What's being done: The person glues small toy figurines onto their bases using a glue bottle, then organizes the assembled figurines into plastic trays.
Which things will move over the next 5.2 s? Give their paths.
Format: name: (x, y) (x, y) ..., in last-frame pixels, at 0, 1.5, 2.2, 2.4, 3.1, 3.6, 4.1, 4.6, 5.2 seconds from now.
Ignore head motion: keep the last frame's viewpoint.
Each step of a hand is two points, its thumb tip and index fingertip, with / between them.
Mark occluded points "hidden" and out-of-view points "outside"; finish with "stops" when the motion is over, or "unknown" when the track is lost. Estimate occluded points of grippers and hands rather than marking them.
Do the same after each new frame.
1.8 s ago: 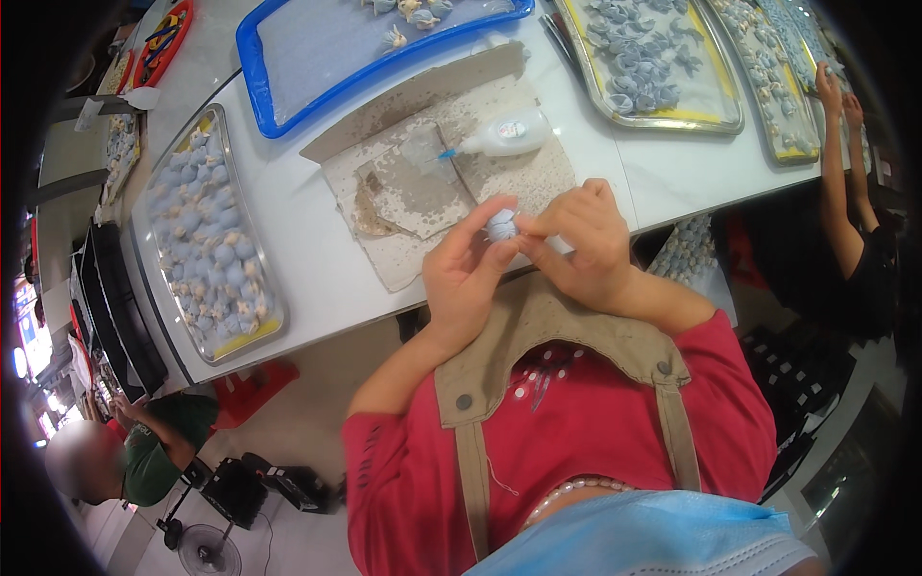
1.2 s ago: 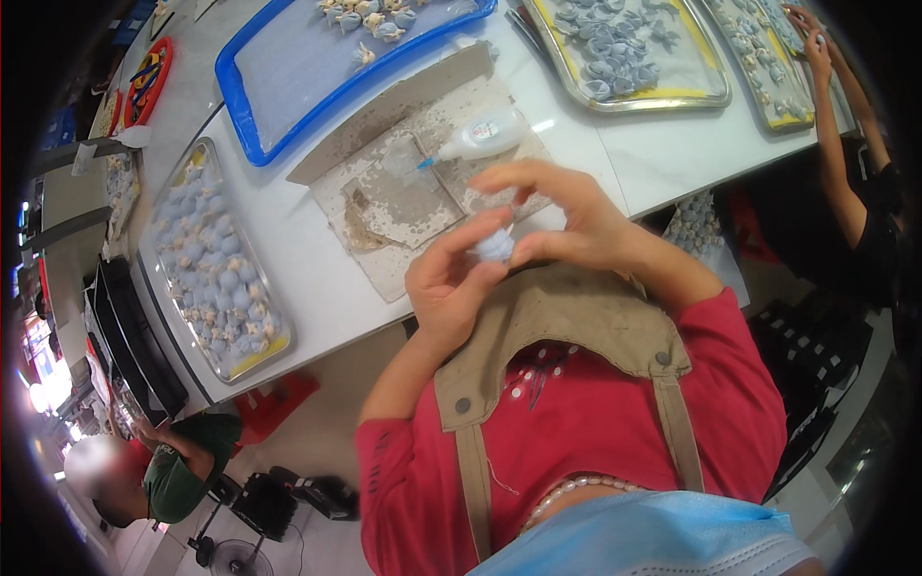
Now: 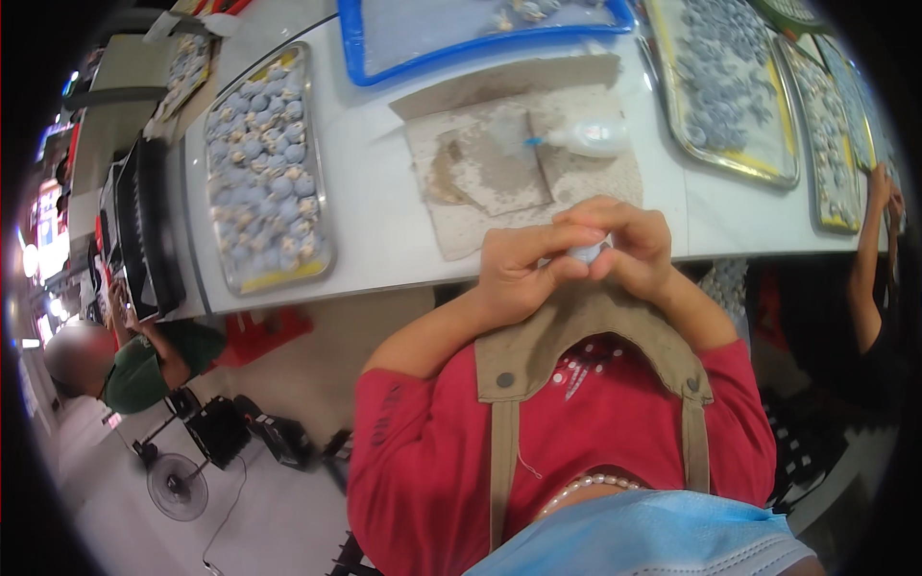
white glue bottle with blue nozzle: (591, 138) (614, 148) (645, 245) (636, 245) (649, 237) (632, 172) (590, 135) stops
blue and cream figurine: hidden (523, 176) (550, 223) (550, 222) (551, 222) (541, 220) (553, 226) (569, 223) (558, 219)
small blue figurine hair piece: hidden hidden hidden hidden hidden hidden hidden (700, 130) (564, 215)
left hand: (586, 265)/(593, 237) (509, 174)/(512, 149) (560, 239)/(550, 202) unknown
right hand: (587, 274)/(576, 224) (607, 159)/(621, 133) (628, 248)/(664, 226) (618, 249)/(654, 226) (628, 237)/(664, 221) (624, 173)/(643, 157) (709, 134)/(719, 143) (695, 130)/(702, 119) (579, 236)/(582, 221)

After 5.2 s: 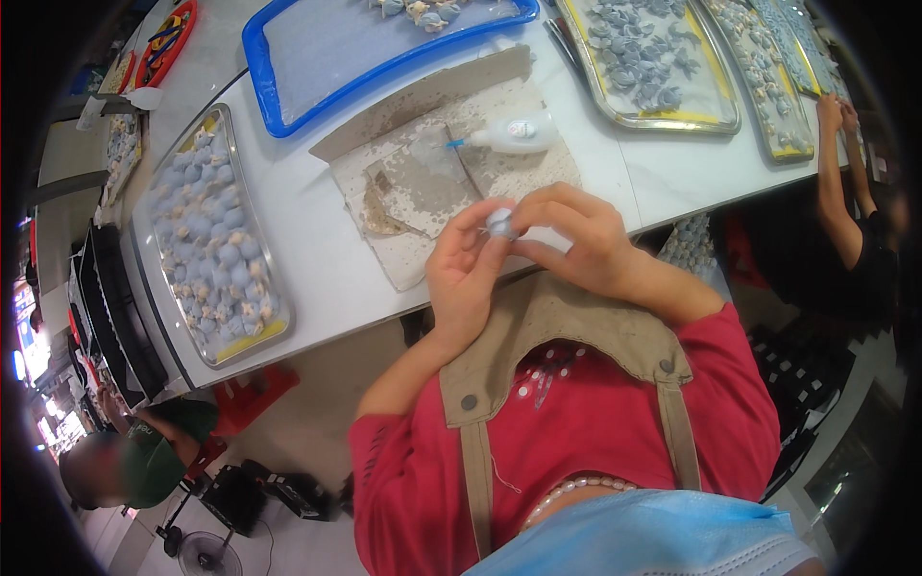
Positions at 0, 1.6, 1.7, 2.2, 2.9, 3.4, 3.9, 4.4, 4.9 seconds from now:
white glue bottle with blue nozzle: (514, 135) (514, 135) (514, 135) (518, 133) (516, 143) (595, 207) (584, 225) (591, 219) (561, 154)
blue and cream figurine: (498, 226) (491, 253) (355, 204) hidden hidden hidden hidden hidden hidden
small blue figurine hair piece: (503, 220) (493, 253) (356, 200) hidden hidden hidden hidden hidden hidden
blue and cream figurine: hidden hidden hidden hidden (450, 199) (487, 222) (485, 228) (491, 227) (477, 225)
left hand: (506, 241)/(495, 199) (487, 264)/(485, 231) (369, 212)/(350, 179) (357, 20)/(360, 5) (436, 207)/(445, 169) (502, 238)/(488, 199) (504, 243)/(487, 203) (501, 237)/(487, 204) (491, 237)/(475, 204)
right hand: (523, 238)/(522, 223) (507, 268)/(476, 230) (490, 230)/(471, 194) (558, 123)/(558, 107) (531, 162)/(533, 124) (576, 220)/(607, 186) (563, 236)/(595, 204) (570, 227)/(604, 201) (552, 158)/(569, 135)

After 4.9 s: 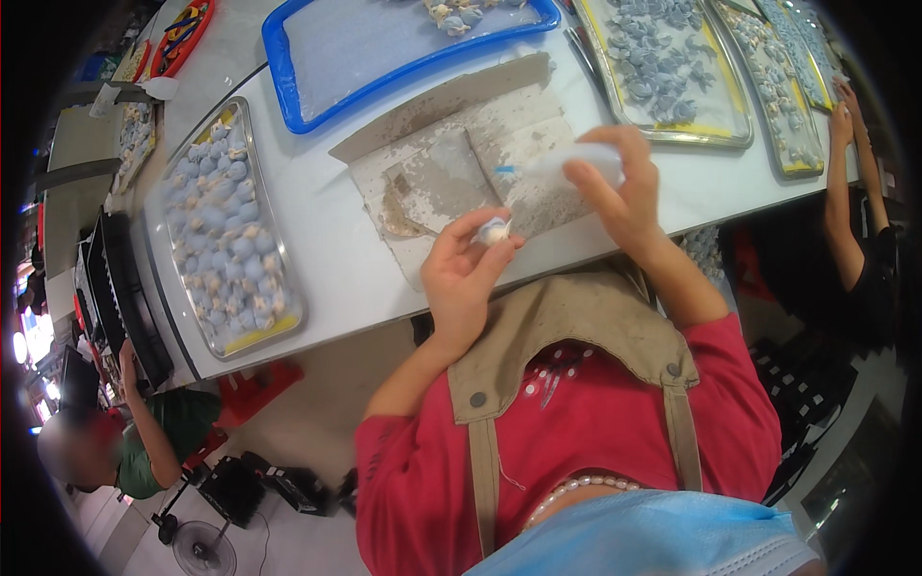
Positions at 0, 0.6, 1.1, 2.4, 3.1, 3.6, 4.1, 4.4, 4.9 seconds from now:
white glue bottle with blue nozzle: (576, 164) (537, 134) stops
blue and cream figurine: (493, 232) (496, 227) (514, 220) (524, 235) (542, 260) (379, 211) hidden hidden hidden
small blue figurine hair piece: hidden (640, 88) (623, 132) (527, 233) (544, 260) (381, 209) hidden hidden hidden
bunch of blue and cream figurines: (458, 14) (458, 14) (458, 14) (458, 14) (458, 14) (458, 14) (458, 14) (458, 14) outside
left hand: (506, 244)/(491, 211) (509, 242)/(495, 204) (526, 236)/(516, 199) (525, 250)/(526, 216) (545, 273)/(549, 238) (389, 223)/(374, 185) outside outside outside
right hand: (568, 169)/(584, 146) (653, 93)/(647, 72) (615, 138)/(631, 115) (552, 239)/(558, 233) (549, 269)/(525, 229) (522, 206)/(509, 170) (565, 121)/(560, 103) outside outside

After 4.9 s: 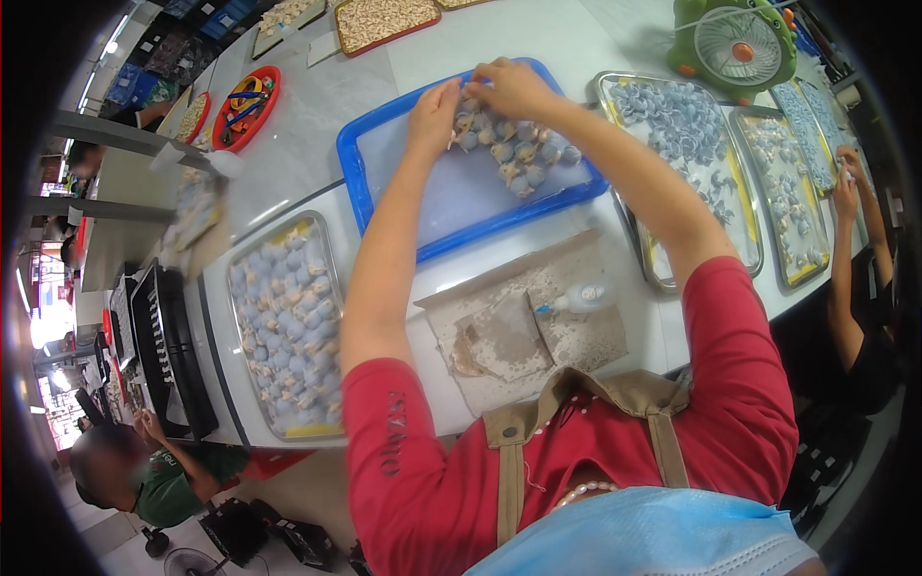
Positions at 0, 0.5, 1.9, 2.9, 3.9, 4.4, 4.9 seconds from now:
white glue bottle with blue nozzle: (582, 300) (582, 300) (582, 300) (587, 308) (643, 355) (637, 392) (626, 394)
bunch of blue and cream figurines: (511, 144) (497, 162) (460, 186) (436, 196) stops
blue and cream figurine: hidden hidden (404, 217) (540, 343) (556, 367) stops
left hand: (455, 82)/(457, 82) (411, 134)/(417, 148) (415, 220)/(400, 207) (534, 357)/(535, 323) (559, 378)/(552, 345) (567, 383)/(556, 351) (561, 386)/(551, 354)
right hand: (472, 87)/(480, 77) (503, 119)/(503, 114) (513, 198)/(490, 147) (592, 316)/(600, 289) (642, 358)/(649, 337) (623, 395)/(644, 376) (612, 397)/(634, 379)

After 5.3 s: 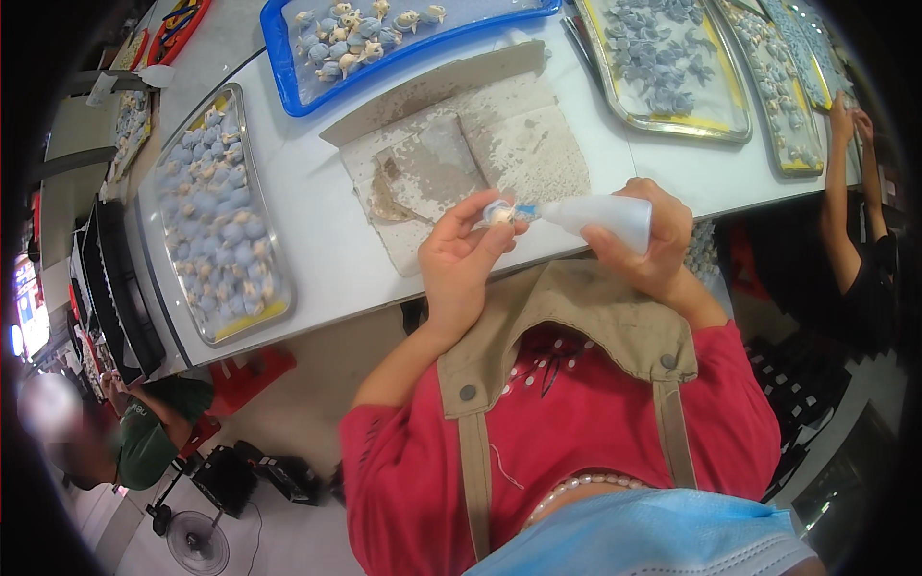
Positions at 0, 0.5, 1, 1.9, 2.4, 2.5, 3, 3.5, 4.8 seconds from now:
white glue bottle with blue nozzle: (586, 189) (575, 151) (532, 129) stops
blue and cream figurine: (500, 216) (481, 214) (487, 213) (507, 208) (508, 210) (509, 210) (514, 211) (505, 215) (521, 221)
small blue figurine hair piece: hidden hidden (646, 76) (511, 203) (510, 206) (510, 207) (516, 210) (506, 213) (521, 219)
left hand: (504, 227)/(494, 192) (485, 227)/(473, 193) (491, 228)/(482, 191) (508, 221)/(502, 181) (515, 223)/(508, 185) (516, 223)/(509, 187) (520, 227)/(511, 192) (511, 226)/(504, 194) (527, 238)/(522, 193)

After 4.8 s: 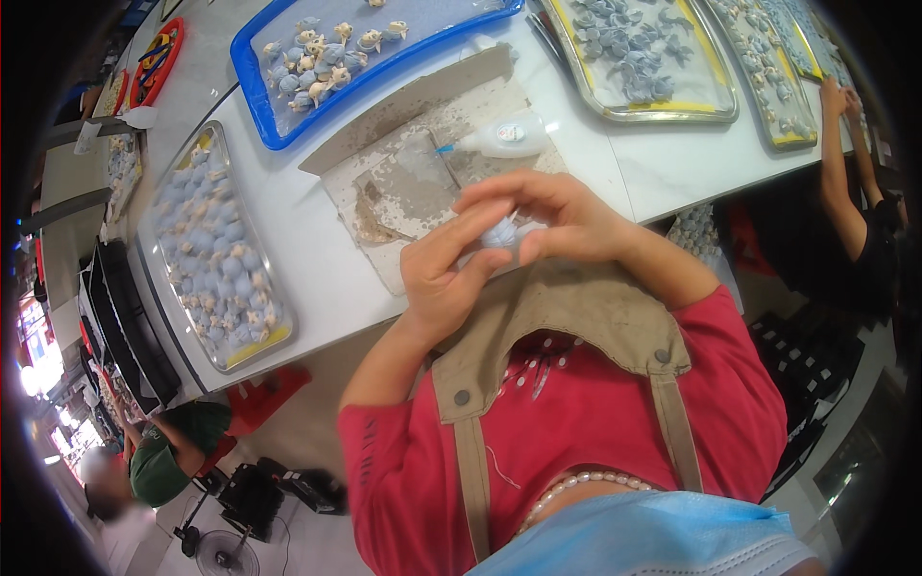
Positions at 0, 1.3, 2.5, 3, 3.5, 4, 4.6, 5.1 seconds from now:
white glue bottle with blue nozzle: (506, 138) (506, 138) (512, 147) (579, 185) (563, 228) (571, 218) (579, 185) (508, 152)
blue and cream figurine: hidden hidden (317, 137) (471, 214) (475, 224) (477, 223) (466, 224) (463, 225)
left hand: (508, 250)/(499, 205) (514, 250)/(504, 213) (321, 145)/(313, 118) (478, 226)/(464, 196) (493, 237)/(472, 205) (487, 235)/(466, 208) (475, 233)/(456, 206) (474, 239)/(452, 208)
right hand: (512, 251)/(471, 198) (515, 240)/(472, 198) (527, 157)/(531, 122) (572, 191)/(588, 163) (545, 232)/(580, 204) (554, 220)/(586, 196) (562, 185)/(583, 163) (595, 70)/(601, 65)

